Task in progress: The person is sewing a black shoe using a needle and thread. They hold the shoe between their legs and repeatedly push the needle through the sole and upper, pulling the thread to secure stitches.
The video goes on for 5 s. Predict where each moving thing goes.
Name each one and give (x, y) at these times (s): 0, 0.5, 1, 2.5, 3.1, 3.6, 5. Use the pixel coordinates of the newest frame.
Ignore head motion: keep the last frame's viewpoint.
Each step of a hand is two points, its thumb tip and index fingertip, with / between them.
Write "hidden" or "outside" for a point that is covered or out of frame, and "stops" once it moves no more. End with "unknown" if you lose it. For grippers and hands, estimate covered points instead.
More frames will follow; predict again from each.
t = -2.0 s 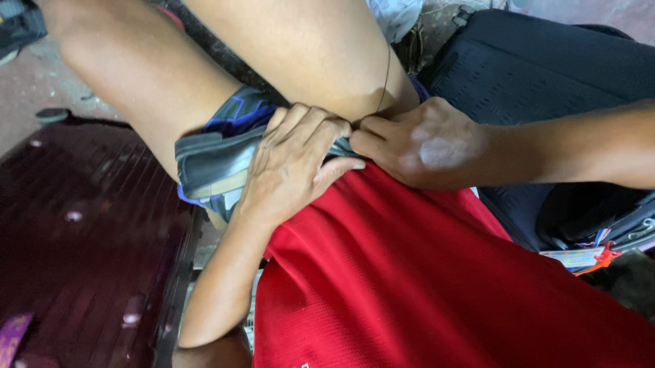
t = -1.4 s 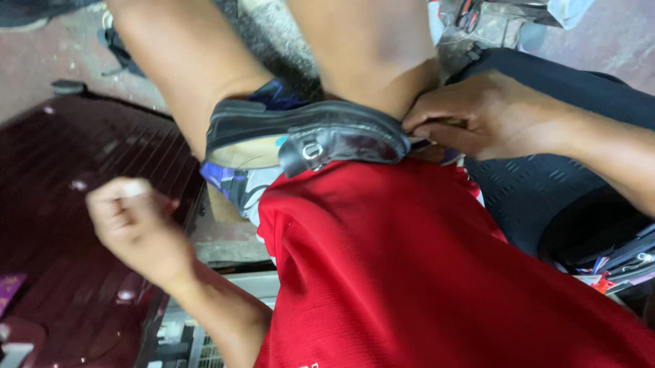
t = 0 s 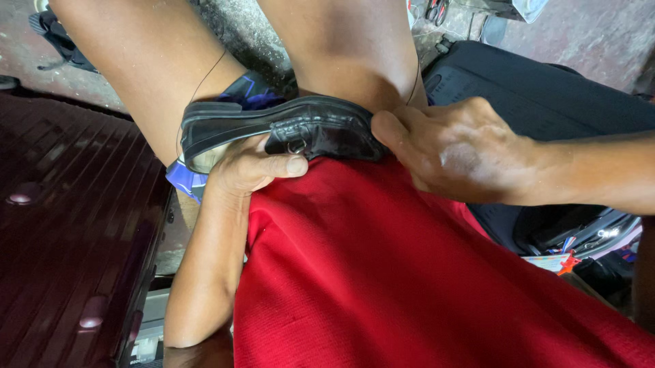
sewing awl with wooden handle: hidden hidden hidden (445, 103) (445, 101) (444, 104) (395, 130)
left hand: (297, 169)/(319, 117) (293, 166)/(314, 116) (242, 176)/(249, 167) (258, 185)/(245, 180) (270, 187)/(260, 176) (245, 197)/(240, 197) (297, 149)/(303, 134)
right hand: (415, 142)/(399, 132) (403, 140)/(388, 126) (406, 136)/(398, 121) (421, 120)/(406, 117) (424, 118)/(408, 112) (422, 119)/(407, 113) (409, 137)/(403, 129)

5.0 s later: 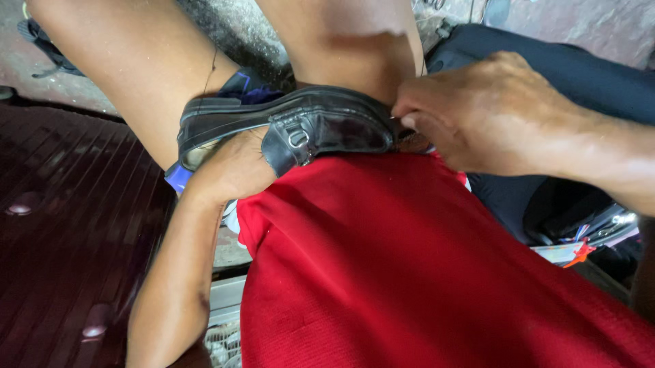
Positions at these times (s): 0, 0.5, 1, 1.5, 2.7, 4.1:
sewing awl with wooden handle: (399, 117) hidden hidden hidden (408, 119) (485, 90)
black thread: (213, 67) (216, 72) (218, 69) (218, 72) (405, 65) (392, 120)
left hand: (299, 140)/(305, 125) (294, 140)/(303, 126) (295, 145)/(299, 132) (297, 145)/(297, 134) (284, 150)/(285, 135) (401, 153)/(388, 117)
right hand: (414, 123)/(407, 115) (404, 120)/(399, 111) (399, 122)/(398, 89) (390, 118)/(395, 93) (401, 148)/(431, 110) (451, 117)/(498, 92)

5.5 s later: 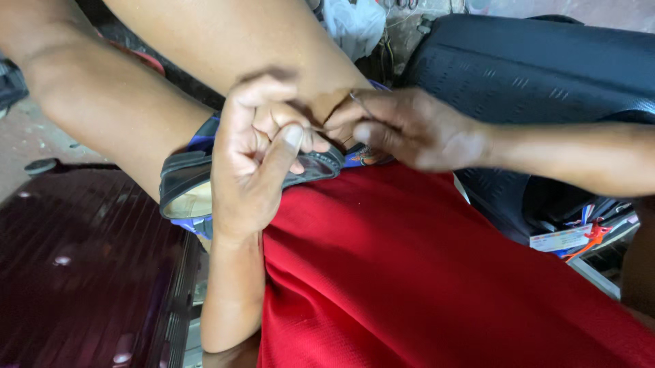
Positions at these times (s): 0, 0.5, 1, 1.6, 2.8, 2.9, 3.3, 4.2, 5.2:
black leather loafer with buckle: (210, 176) (234, 183) (230, 187) (230, 187) (235, 177) (231, 187) (193, 169) (248, 175) (230, 159)
sewing awl with wooden handle: (362, 105) (437, 96) hidden hidden (347, 92) (342, 103) (344, 95) (349, 79) (327, 76)
black thread: (319, 129) (371, 134) (366, 85) (355, 96) hidden hidden hidden (303, 68) (160, 133)
left hand: (299, 129)/(288, 94) (377, 171)/(353, 80) (384, 168)/(317, 65) (377, 155)/(314, 64) (190, 224)/(202, 225) (220, 217)/(222, 209) (255, 179)/(256, 162) (168, 165)/(187, 148) (198, 213)/(187, 242)
right hand: (362, 132)/(343, 130) (398, 127)/(393, 124) (463, 5)/outside (400, 128)/(376, 108) (329, 129)/(322, 109) (321, 134)/(312, 115) (277, 74)/(292, 76) (341, 125)/(315, 88) (307, 127)/(283, 81)

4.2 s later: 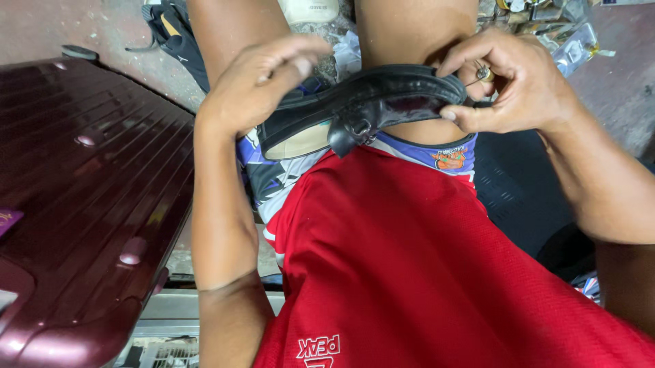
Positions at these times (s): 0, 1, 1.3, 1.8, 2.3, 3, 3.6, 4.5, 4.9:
black leather loafer with buckle: (360, 110) (357, 90) (358, 96) (369, 97) (358, 93) (358, 93) (356, 94) (354, 99) (353, 99)
sewing awl with wooden handle: (483, 74) (470, 63) (481, 50) (501, 51) (478, 59) (460, 78) (446, 73) (440, 63) (440, 63)
black thread: (450, 49) (302, 39) (276, 60) (269, 73) (307, 32) (299, 43) (301, 51) stops
left hand: (301, 66)/(319, 62) (280, 128)/(257, 149) (176, 134)/(176, 176) (207, 124)/(210, 133) (297, 102)/(299, 66) (301, 113)/(292, 121) (300, 122)/(287, 142) (298, 138)/(294, 140) (281, 119)/(289, 121)
right hand: (447, 111)/(451, 69) (424, 97)/(435, 49) (431, 84)/(451, 42) (446, 85)/(467, 32) (436, 99)/(449, 49) (432, 130)/(442, 27) (415, 122)/(426, 45) (416, 106)/(426, 49) (414, 112)/(426, 49)

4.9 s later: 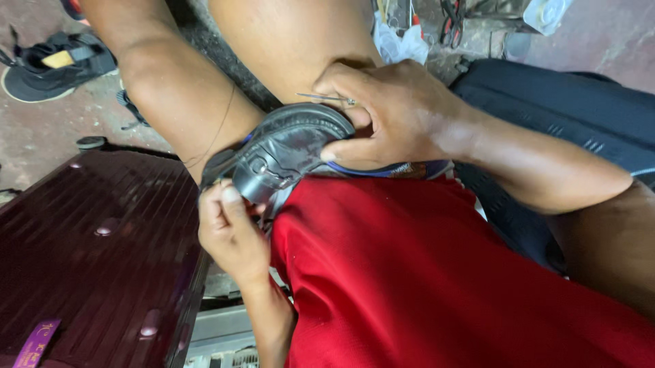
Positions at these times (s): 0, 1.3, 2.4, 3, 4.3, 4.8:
black leather loafer with buckle: (278, 155) (283, 158) (268, 139) (296, 156) (280, 146) (279, 142)
sewing awl with wooden handle: (342, 100) (365, 65) (385, 119) hidden (356, 170) hidden
black thread: (222, 123) (224, 113) (229, 104) (372, 60) (190, 116) (192, 115)
left hand: (226, 190)/(235, 187) (260, 200)/(271, 163) (271, 172)/(267, 150) (304, 191)/(271, 154) (349, 199)/(321, 154) (362, 187)/(339, 142)
right hand: (335, 154)/(323, 92) (345, 77)/(363, 101) (338, 192)/(335, 103) (344, 206)/(333, 149) (399, 174)/(358, 158) (396, 168)/(370, 158)

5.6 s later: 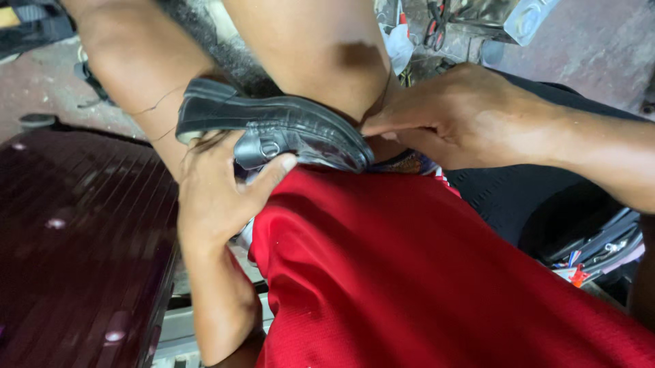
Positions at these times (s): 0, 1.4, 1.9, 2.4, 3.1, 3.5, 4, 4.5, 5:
black leather loafer with buckle: (274, 128) (290, 161) (288, 153) (279, 150) (280, 142) (282, 140) (275, 139) stops
sewing awl with wooden handle: hidden hidden hidden hidden (399, 121) (405, 116) (416, 118) (422, 122) (426, 117)
black thread: (159, 102) (183, 107) (178, 100) (162, 105) (164, 133) (155, 122) (148, 119) (145, 118) (148, 111)
left hand: (283, 165)/(257, 134) (312, 203)/(333, 153) (305, 189)/(317, 150) (297, 181)/(313, 141) (165, 214)/(146, 217) (259, 178)/(222, 168) (192, 197)/(191, 191) (193, 176)/(193, 169) (195, 191)/(199, 186)
right hand: (404, 134)/(375, 132) (391, 178)/(379, 166) (400, 169)/(372, 155) (392, 159)/(373, 141) (389, 136)/(377, 134) (389, 135)/(377, 133) (391, 135)/(377, 130) (399, 134)/(382, 133) (400, 133)/(384, 131)

